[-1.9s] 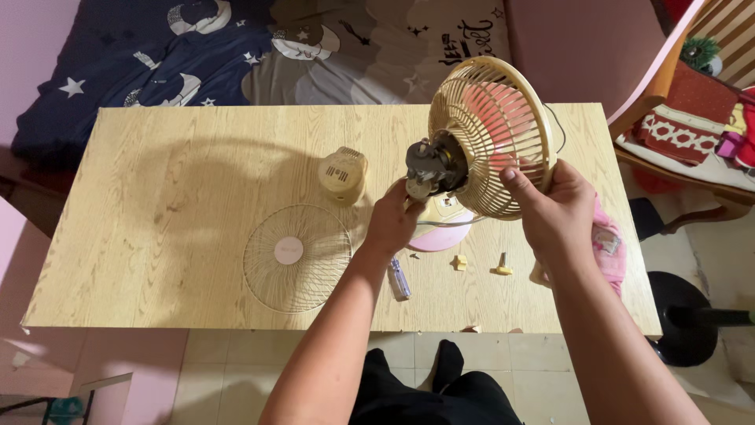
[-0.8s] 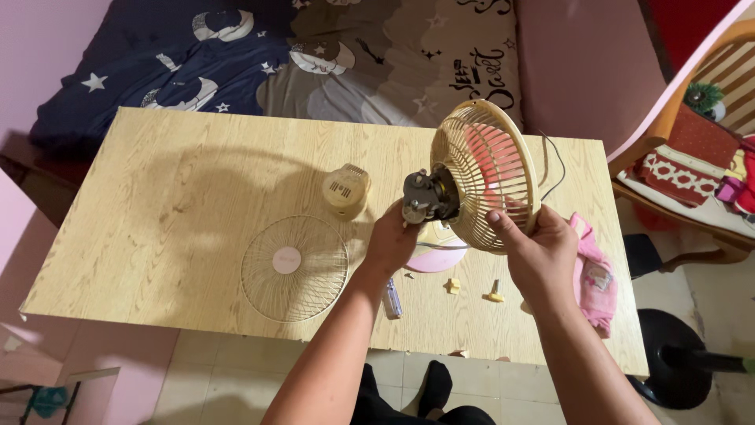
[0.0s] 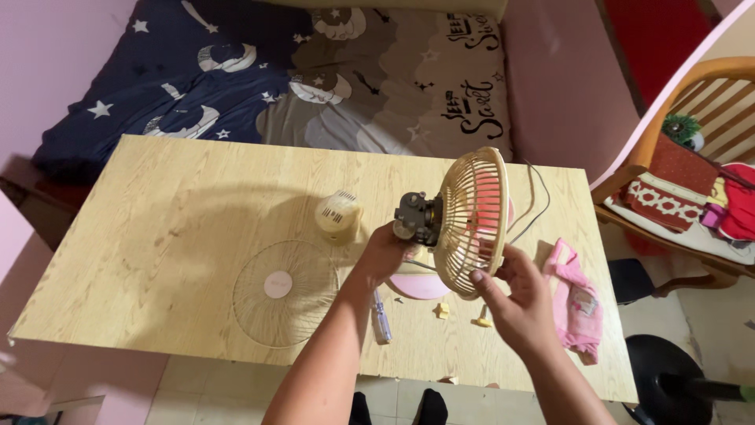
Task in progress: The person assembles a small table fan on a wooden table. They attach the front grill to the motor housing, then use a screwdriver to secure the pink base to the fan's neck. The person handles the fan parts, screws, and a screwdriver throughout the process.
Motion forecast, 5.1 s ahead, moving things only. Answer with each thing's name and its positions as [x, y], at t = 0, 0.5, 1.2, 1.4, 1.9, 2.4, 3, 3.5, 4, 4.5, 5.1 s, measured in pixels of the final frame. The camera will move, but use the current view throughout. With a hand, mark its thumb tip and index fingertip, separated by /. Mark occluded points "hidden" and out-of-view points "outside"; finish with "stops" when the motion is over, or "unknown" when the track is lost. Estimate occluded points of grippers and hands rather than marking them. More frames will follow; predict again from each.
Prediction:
small table fan with pink base: [451, 229] [458, 224] [449, 215] [449, 213] [449, 213] [452, 216] [454, 221] [456, 221] [453, 215] [461, 194] [469, 196]
bolt with yellow wing head: [483, 319] [483, 319] [483, 319] [483, 319] [483, 319] [447, 309] [410, 298] [411, 307] [413, 316] stops
left hand: [422, 237]/[425, 233] [421, 231]/[429, 218] [415, 228]/[421, 219] [415, 228]/[415, 216] [451, 301]/[453, 292] [485, 327]/[490, 329] [416, 296]/[412, 295] [425, 318]/[427, 318] [416, 233]/[417, 222] [427, 233]/[421, 222] [445, 243]/[438, 239]
right hand: [474, 276]/[484, 246] [501, 272]/[500, 244] [473, 258]/[497, 210] [468, 253]/[475, 225] [471, 245]/[473, 229] [471, 248]/[473, 232] [474, 243]/[476, 232] [482, 248]/[485, 234] [478, 243]/[481, 236] [512, 211]/[519, 188] [532, 193]/[549, 165]

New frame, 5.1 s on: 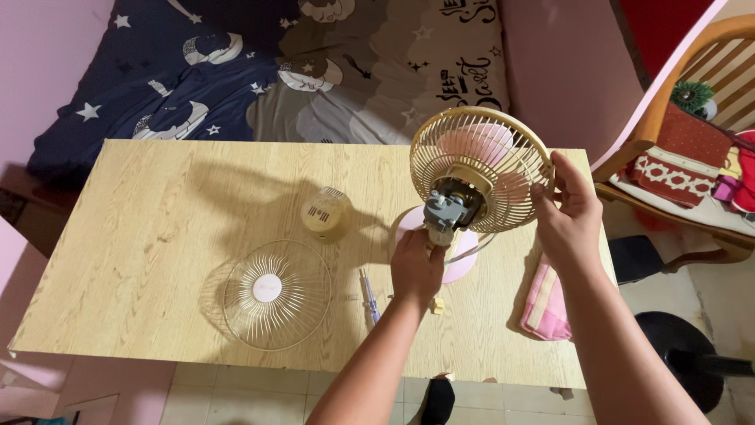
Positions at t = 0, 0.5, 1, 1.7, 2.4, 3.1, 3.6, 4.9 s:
small table fan with pink base: [466, 191] [468, 191] [469, 189] [462, 193] [476, 195] [483, 198] [484, 215] [464, 231]
left hand: [444, 242]/[436, 237] [437, 240]/[435, 228] [435, 240]/[435, 233] [440, 251]/[433, 230] [444, 242]/[436, 243] [451, 237]/[442, 234] [463, 231]/[448, 231] [415, 262]/[415, 243]
right hand: [533, 186]/[551, 154] [524, 190]/[552, 152] [526, 191]/[529, 177] [527, 199]/[530, 196] [527, 176]/[558, 164] [542, 168]/[560, 167] [545, 187]/[547, 192] [526, 239]/[543, 239]

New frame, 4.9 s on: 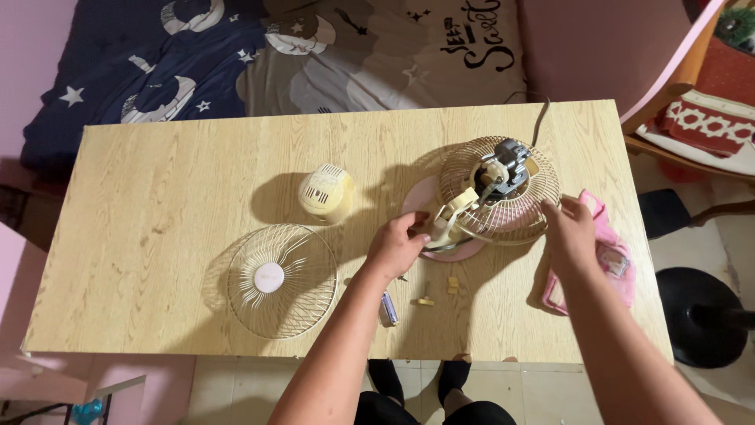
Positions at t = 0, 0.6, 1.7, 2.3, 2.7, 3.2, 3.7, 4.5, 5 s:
small table fan with pink base: [478, 198] [476, 193] [476, 203] [487, 210] [465, 212] [461, 208] [454, 201] [457, 199] [460, 183]
left hand: [427, 236]/[427, 215] [435, 253]/[429, 246] [452, 192]/[439, 164] [487, 193]/[470, 147] [467, 173]/[439, 144] [481, 172]/[437, 144] [433, 279]/[438, 242] [439, 269]/[440, 243] [408, 246]/[429, 228]
right hand: [546, 203]/[564, 202] [423, 243]/[463, 209] [427, 244]/[449, 247] [435, 256]/[458, 241] [453, 256]/[467, 234] [460, 256]/[471, 236] [462, 247]/[476, 230] [536, 181]/[508, 198] [498, 168]/[493, 170]

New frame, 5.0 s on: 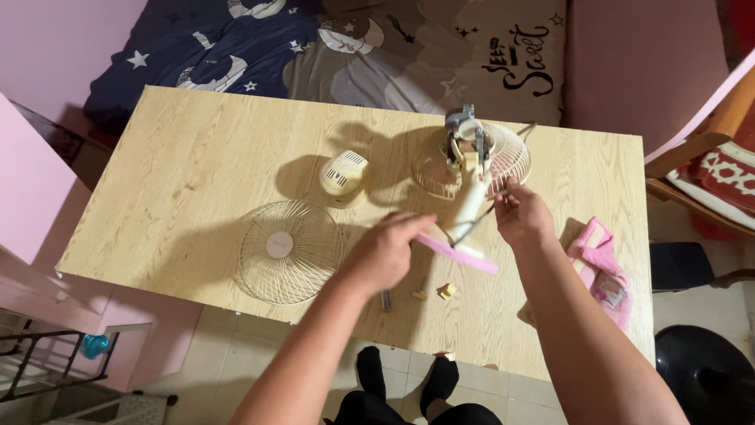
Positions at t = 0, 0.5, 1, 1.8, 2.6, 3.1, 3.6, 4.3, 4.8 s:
small table fan with pink base: [471, 187] [457, 185] [462, 183] [516, 221] [477, 219] [472, 212] [469, 214] [470, 222] [480, 223]
blue-handled screwdriver: [386, 299] [386, 299] [386, 299] [386, 299] [386, 299] [386, 299] [386, 299] [386, 299] [387, 259]
left hand: [409, 233]/[432, 220] [389, 231]/[402, 215] [393, 220]/[406, 209] [470, 192]/[476, 198] [405, 198]/[415, 198] [387, 186]/[399, 193] [391, 196]/[406, 201] [407, 195]/[406, 191] [403, 280]/[380, 272]
right hand: [512, 181]/[507, 182] [510, 179]/[514, 177] [530, 167]/[525, 166] [545, 205]/[527, 194] [505, 245]/[499, 242] [497, 244]/[494, 244] [500, 246]/[496, 248] [475, 252]/[469, 248] [494, 255]/[489, 248]

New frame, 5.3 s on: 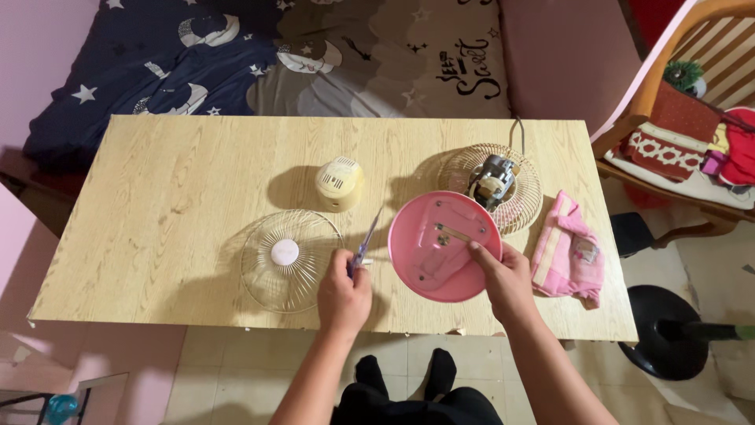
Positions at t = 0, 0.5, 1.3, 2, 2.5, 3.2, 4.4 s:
blue-handled screwdriver: [365, 243] [439, 253] [448, 246] [445, 249] [443, 246] [440, 244] [448, 237]
small metal screw: [483, 230] [483, 230] [480, 235] [475, 238] [471, 236] [469, 233] [467, 227]
left hand: [362, 264]/[355, 262] [419, 272]/[419, 252] [426, 272]/[431, 249] [433, 266]/[423, 247] [439, 257]/[423, 249] [428, 253]/[421, 245] [442, 238]/[429, 238]
right hand: [474, 243]/[467, 241] [459, 244]/[453, 241] [453, 250]/[451, 248] [455, 250]/[456, 247] [454, 250]/[455, 243] [454, 246]/[456, 244] [456, 242]/[454, 239]

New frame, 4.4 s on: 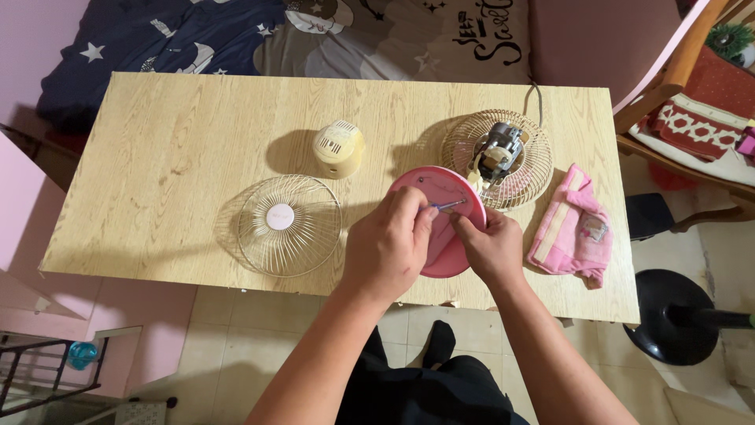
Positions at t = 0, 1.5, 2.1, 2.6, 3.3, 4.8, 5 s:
blue-handled screwdriver: [440, 207] [404, 191] hidden hidden hidden [429, 193] [433, 192]
small metal screw: [466, 199] [467, 202] [418, 197] [379, 193] hidden hidden hidden
left hand: [435, 209]/[422, 208] [420, 195]/[416, 191] [461, 209]/[452, 214] [383, 191]/[381, 186] [371, 217]/[373, 216] [423, 207]/[419, 192] [427, 206]/[423, 191]
right hand: [456, 215]/[455, 213] [461, 216]/[459, 215] [456, 222]/[458, 214] [467, 228]/[466, 227] [464, 242]/[468, 233] [503, 215]/[494, 215] [504, 214]/[494, 214]

